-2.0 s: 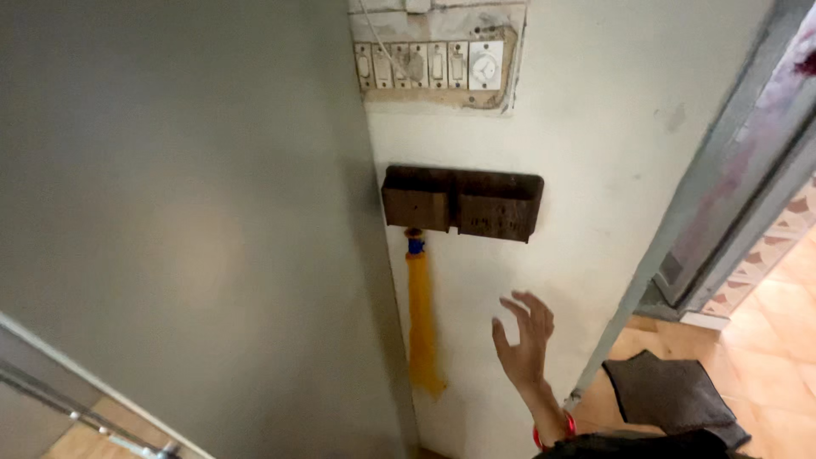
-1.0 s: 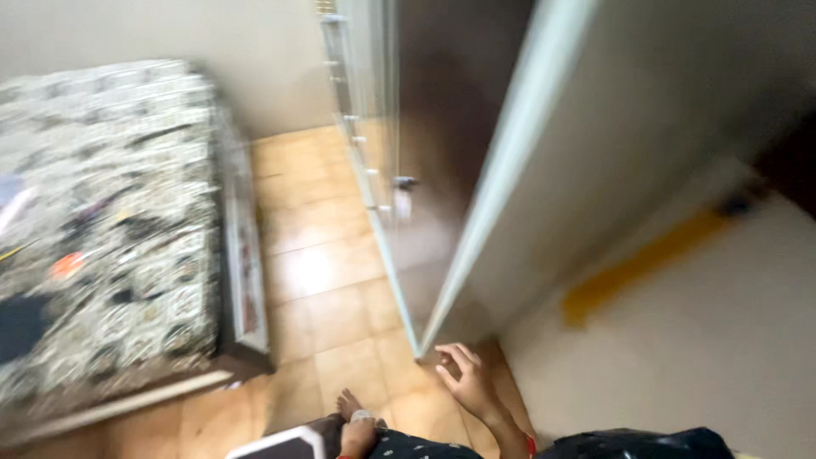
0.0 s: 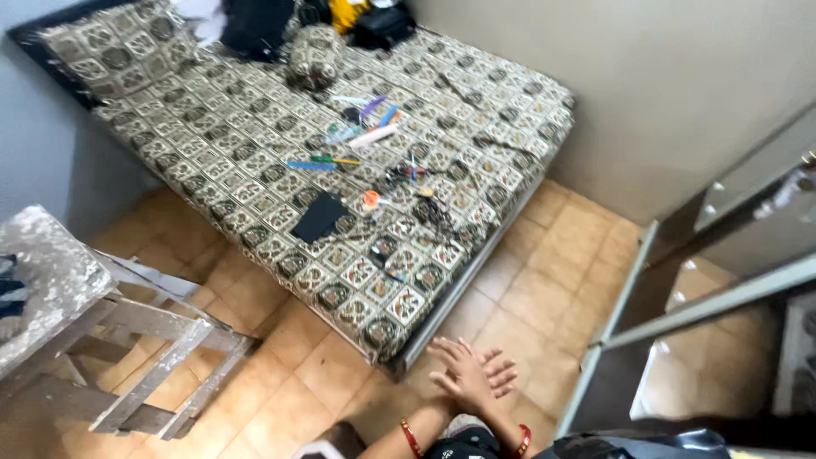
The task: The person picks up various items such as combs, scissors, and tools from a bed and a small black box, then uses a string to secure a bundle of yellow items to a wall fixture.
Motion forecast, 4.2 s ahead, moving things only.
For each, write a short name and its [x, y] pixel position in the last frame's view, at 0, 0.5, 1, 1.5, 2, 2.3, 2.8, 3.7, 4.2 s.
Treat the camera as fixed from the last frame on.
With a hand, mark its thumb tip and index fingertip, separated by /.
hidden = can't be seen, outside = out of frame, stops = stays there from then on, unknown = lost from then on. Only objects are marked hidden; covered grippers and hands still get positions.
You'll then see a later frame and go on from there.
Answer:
small blue pen: hidden hidden hidden hidden hidden [389, 172] [393, 159] [385, 156] [385, 156]
left hand: [465, 350]/[493, 346] [439, 222]/[457, 219] [392, 177]/[398, 176] [363, 166]/[368, 166] [355, 167]/[358, 171] [363, 161]/[369, 166] [366, 152]/[368, 160] [328, 219]/[335, 219] [335, 204]/[343, 209]
right hand: [432, 372]/[430, 345] [479, 228]/[483, 219] [463, 165]/[465, 160] [416, 135]/[415, 132] [377, 148]/[374, 151] [379, 159]/[379, 159] [388, 123]/[385, 130] [371, 202]/[369, 201] [347, 186]/[342, 193]

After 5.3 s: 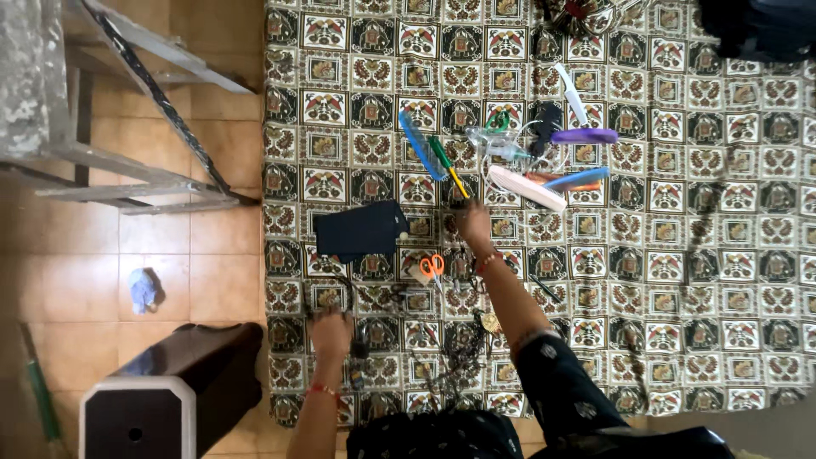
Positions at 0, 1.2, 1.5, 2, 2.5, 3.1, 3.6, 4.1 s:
black printed card: [360, 231] [361, 214] [344, 168] [348, 181] stops
green and yellow screwdriver: [453, 173] [477, 256] [471, 261] [379, 228] [338, 249] [340, 256] stops
thin black hairband: [328, 296] [335, 312] stops
pale pink comb: [527, 187] [527, 187] [527, 187] [527, 187] [527, 187] [513, 218] [442, 275] [417, 269]
second pale pink comb: hidden hidden hidden hidden hidden [512, 214] [489, 223] [421, 268]
bright blue comb: [420, 145] [420, 145] [420, 145] [420, 145] [420, 145] [420, 145] [420, 145] [437, 149]
left hand: [350, 313]/[338, 314] [354, 186]/[351, 183] [322, 170]/[313, 168] [360, 255]/[370, 256] [355, 263]/[340, 259] [435, 269]/[430, 263] [439, 256]/[448, 251] [404, 248]/[415, 242]
right hand: [455, 215]/[462, 202] [485, 298]/[483, 296] [481, 302]/[480, 298] [400, 270]/[399, 261] [497, 208]/[508, 194] [523, 233]/[530, 230] [490, 254]/[491, 245] [440, 189]/[443, 174]

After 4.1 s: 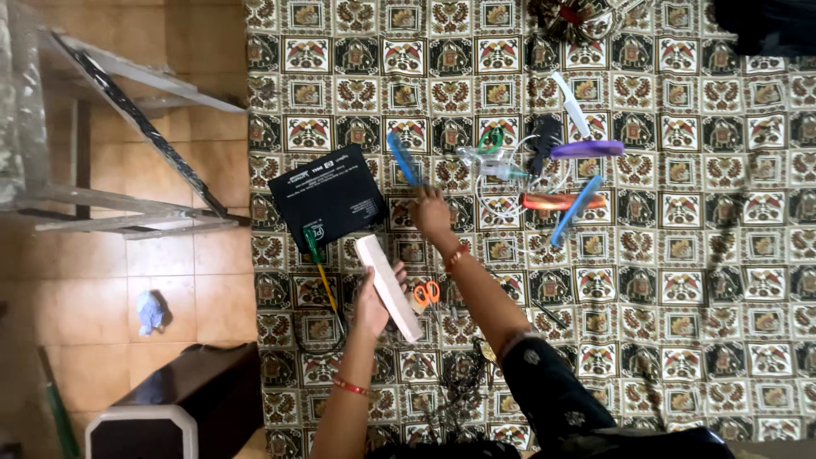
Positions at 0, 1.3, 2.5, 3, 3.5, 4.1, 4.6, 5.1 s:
pale pink comb: [389, 288] [469, 307] [488, 276] [529, 277] [624, 278] hidden hidden [618, 269]
second pale pink comb: [391, 287] [467, 301] [490, 275] hidden hidden hidden hidden hidden
bright blue comb: [405, 162] [469, 296] [487, 268] [534, 280] [626, 270] [628, 256] stops
light blue comb: [575, 210] [620, 213] [512, 269] [560, 287] [645, 272] hidden hidden hidden
orange comb: [562, 201] [562, 201] hidden [537, 278] [636, 262] [648, 254] stops
purple comb: [587, 149] [587, 149] [582, 172] [534, 294] [615, 287] hidden hidden [620, 285]
white handled comb: [571, 105] [571, 105] [571, 105] [571, 105] [571, 105] [580, 82] [677, 77] [669, 234]
black wide-tooth comb: [543, 143] [543, 143] [543, 143] [543, 143] [543, 143] [555, 129] [622, 130] [655, 272]
left hand: [371, 268]/[386, 259] [476, 283]/[479, 274] [503, 260]/[498, 253] [533, 270]/[544, 272] [502, 249]/[476, 229] [476, 247]/[462, 211] [473, 248]/[459, 213] [465, 243]/[454, 210]
right hand: [413, 203]/[416, 186] [588, 212]/[609, 211] [612, 182]/[628, 172] [567, 297]/[569, 274] [638, 268]/[653, 269] [587, 103]/[610, 79] [685, 99]/[697, 90] [646, 266]/[650, 261]

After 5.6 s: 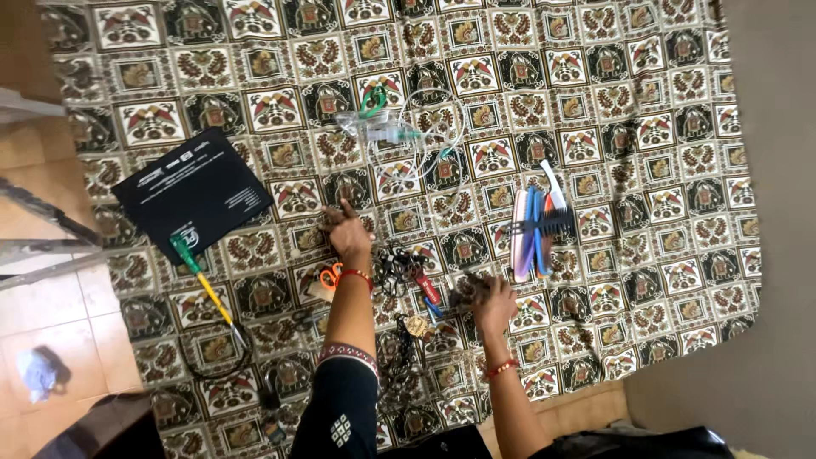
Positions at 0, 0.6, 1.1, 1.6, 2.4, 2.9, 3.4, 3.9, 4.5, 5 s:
red strap keychain with keys: [426, 287] [421, 348] outside [432, 450] outside outside outside outside outside outside
left hand: [373, 233]/[339, 198] [333, 399]/[330, 381] outside outside outside outside outside outside outside outside
right hand: [476, 288]/[482, 280] [430, 352]/[422, 350] [421, 455]/outside outside outside outside outside outside outside outside

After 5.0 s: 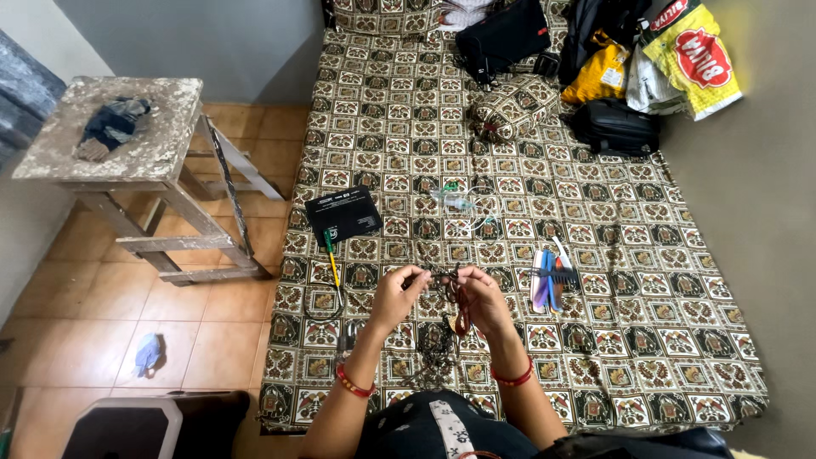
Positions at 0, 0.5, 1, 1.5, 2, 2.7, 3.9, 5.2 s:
red strap keychain with keys: [459, 303] [458, 307] [471, 298] [469, 301] [443, 280] [412, 285] [415, 294] [408, 292]
left hand: [428, 277]/[431, 284] [450, 291]/[447, 293] [423, 258]/[422, 264] [460, 285]/[456, 263] [445, 270]/[445, 270] [421, 252]/[425, 251] [409, 255]/[416, 258] [405, 263]/[411, 267]
right hand: [461, 277]/[458, 275] [458, 276]/[458, 271] [479, 269]/[479, 265] [481, 274]/[476, 266] [469, 277]/[468, 263] [441, 282]/[437, 275] [443, 279]/[439, 276] [438, 302]/[435, 297]

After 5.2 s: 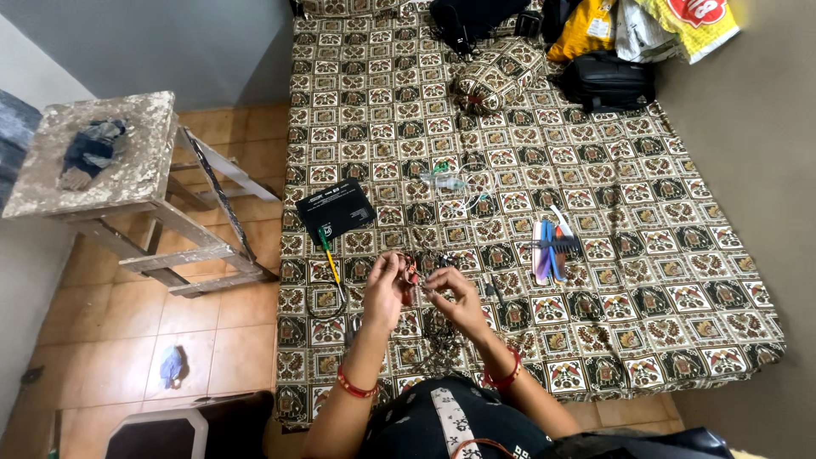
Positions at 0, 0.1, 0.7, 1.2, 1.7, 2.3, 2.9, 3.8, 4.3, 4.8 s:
red strap keychain with keys: [408, 283] [411, 278] [414, 241] stops
small blue pen: hidden hidden [478, 296] [478, 296] [478, 268] [475, 245] stops
left hand: [395, 259]/[401, 262] [406, 265]/[409, 268] [428, 283]/[421, 287] [424, 275]/[431, 281] [432, 268]/[438, 270] [428, 277]/[429, 271] [435, 276]/[440, 278] [465, 276]/[471, 272] [459, 272]/[461, 276] [464, 271]/[455, 273]
right hand: [433, 294]/[429, 290] [445, 291]/[440, 285] [512, 278]/[509, 275] [488, 306]/[494, 300] [482, 290]/[486, 277] [503, 313]/[511, 302] [506, 283]/[502, 287] [481, 262]/[459, 257] [480, 257]/[460, 243] [475, 277]/[455, 240]

